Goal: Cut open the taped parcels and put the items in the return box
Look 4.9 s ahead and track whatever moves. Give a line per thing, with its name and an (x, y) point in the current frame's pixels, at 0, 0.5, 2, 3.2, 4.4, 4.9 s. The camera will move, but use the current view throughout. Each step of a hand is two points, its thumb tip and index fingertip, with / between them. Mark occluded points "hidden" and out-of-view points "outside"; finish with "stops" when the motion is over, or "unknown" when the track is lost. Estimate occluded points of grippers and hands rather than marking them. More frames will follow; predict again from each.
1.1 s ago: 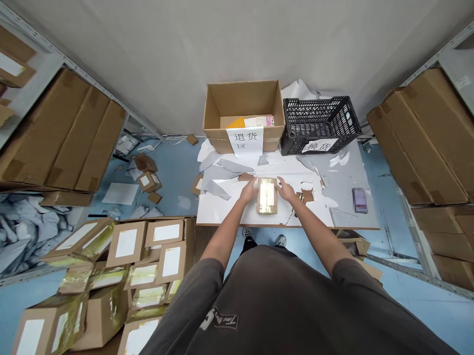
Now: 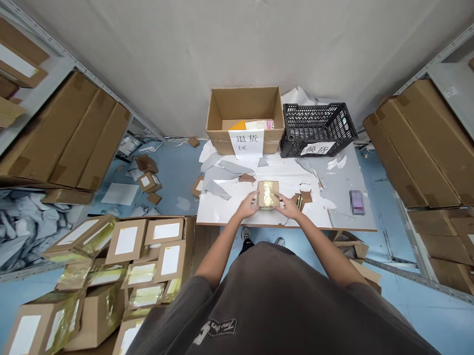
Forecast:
yellow and black utility knife: (300, 202) (300, 202) (316, 191) (251, 185) (267, 209) (284, 209)
left hand: (260, 204)/(260, 189) (258, 183)/(257, 178) (261, 207)/(256, 181) (266, 205)/(259, 182) (266, 206)/(259, 183) (266, 199)/(260, 180)
right hand: (274, 205)/(273, 192) (272, 182)/(269, 177) (294, 196)/(294, 196) (266, 191)/(267, 181) (276, 212)/(276, 205) (286, 213)/(289, 205)

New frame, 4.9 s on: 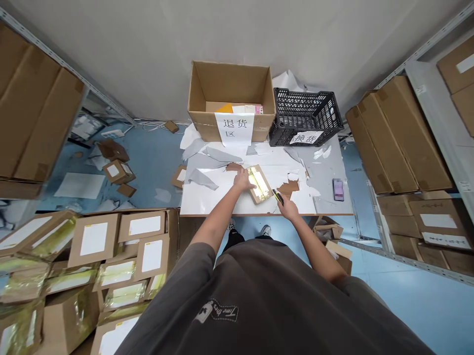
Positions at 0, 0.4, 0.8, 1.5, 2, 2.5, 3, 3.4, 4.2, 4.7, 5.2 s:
small taped cardboard parcel: (258, 183) (247, 188) (244, 187) (245, 188) (245, 186) (245, 188) (245, 187) (245, 189) (248, 188) (244, 185) (243, 185)
yellow and black utility knife: (278, 198) (267, 183) (267, 181) (270, 198) (272, 203) (271, 198) (288, 189) (271, 186) (268, 192) (267, 173) (270, 191)
left hand: (255, 189)/(249, 170) (245, 192)/(230, 179) (255, 198)/(258, 189) (250, 201)/(256, 189) (251, 194)/(254, 178) (252, 188)/(253, 180) (253, 188)/(253, 181) (240, 190)/(236, 182) (244, 200)/(252, 198) (253, 196)/(254, 185) (252, 198)/(253, 185)
right hand: (276, 202)/(277, 195) (262, 188)/(269, 181) (260, 186)/(269, 180) (269, 197)/(270, 202) (275, 201)/(274, 207) (270, 199)/(269, 194) (287, 192)/(287, 188) (259, 188)/(269, 184) (258, 197)/(267, 192) (259, 176)/(265, 171) (268, 191)/(271, 194)

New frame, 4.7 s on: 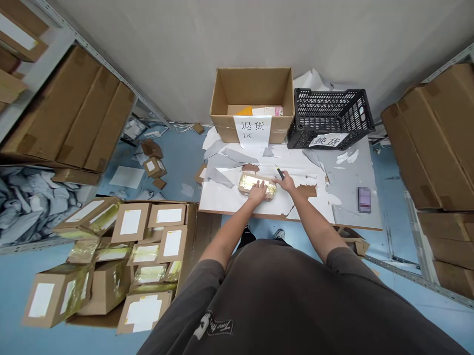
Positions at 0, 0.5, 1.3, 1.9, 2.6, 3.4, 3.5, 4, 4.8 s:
yellow and black utility knife: (281, 176) (284, 195) (283, 203) (283, 199) (283, 197) (295, 193) (285, 196) (276, 172) (277, 191)
left hand: (266, 198)/(268, 187) (265, 200)/(266, 186) (263, 202)/(265, 187) (263, 193)/(265, 178) (264, 189)/(266, 180) (264, 190)/(265, 182) (263, 189)/(261, 180) (258, 199)/(248, 191) (253, 197)/(250, 188)
right hand: (273, 177)/(280, 173) (282, 194)/(285, 198) (279, 201)/(284, 206) (281, 200)/(282, 197) (281, 199)/(282, 196) (291, 195)/(293, 193) (277, 197)/(283, 194) (268, 176)/(276, 174) (273, 189)/(267, 186)

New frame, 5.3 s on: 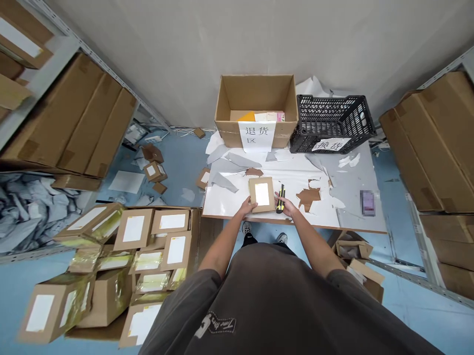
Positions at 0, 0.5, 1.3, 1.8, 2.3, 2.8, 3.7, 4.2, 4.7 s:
yellow and black utility knife: (281, 197) (279, 200) (269, 181) (265, 183) (270, 193) (276, 188) (285, 179) (285, 181) (287, 197)

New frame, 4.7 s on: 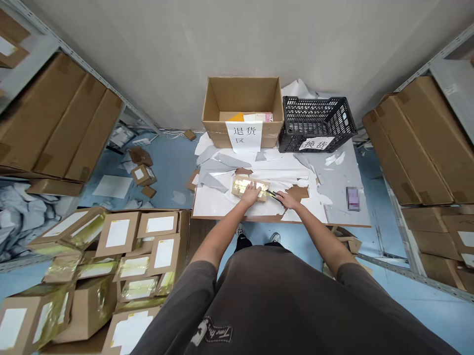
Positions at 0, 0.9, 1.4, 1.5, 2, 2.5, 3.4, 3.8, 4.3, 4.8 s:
small taped cardboard parcel: (250, 188) (250, 189) (250, 191) (250, 190) (250, 190) (250, 192) (260, 190) (260, 190) (250, 191) (249, 193)
yellow and black utility knife: (276, 195) (275, 202) (278, 197) (277, 197) (277, 195) (278, 193) (267, 173) (280, 199) (272, 180) (275, 197)
left hand: (257, 200)/(260, 189) (258, 194)/(259, 184) (257, 193)/(259, 183) (257, 192)/(259, 183) (257, 191)/(259, 183) (257, 192)/(259, 184) (258, 202)/(250, 189) (255, 201)/(263, 198) (254, 199)/(258, 193) (254, 204)/(258, 193)
right hand: (275, 196)/(276, 199) (276, 202)/(276, 206) (278, 199)/(276, 195) (278, 199)/(276, 194) (278, 198)/(276, 194) (279, 195)/(278, 191) (259, 177)/(268, 174) (271, 200)/(279, 200) (263, 185)/(271, 182) (272, 200)/(275, 202)

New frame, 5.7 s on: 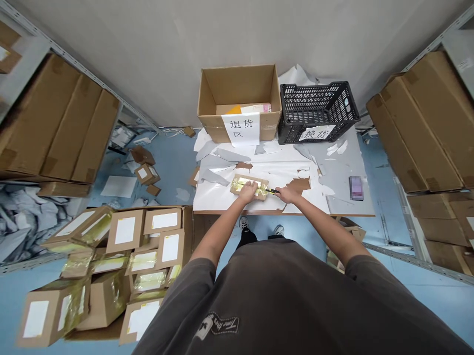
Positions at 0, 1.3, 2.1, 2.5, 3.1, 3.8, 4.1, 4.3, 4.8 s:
yellow and black utility knife: (275, 191) (276, 200) (275, 198) (273, 193) (290, 190) (283, 193) stops
left hand: (254, 198)/(257, 186) (257, 192)/(258, 179) (258, 188)/(257, 180) (257, 188)/(257, 180) (257, 189)/(257, 181) (257, 190)/(256, 180) (256, 189)/(252, 179) (248, 188)/(242, 181) (250, 194)/(239, 188)
right hand: (272, 195)/(275, 195) (275, 199)/(278, 205) (274, 200)/(275, 197) (275, 197)/(276, 194) (284, 194)/(285, 192) (287, 188)/(286, 191) (269, 194)/(271, 192) (260, 193)/(260, 191) unknown

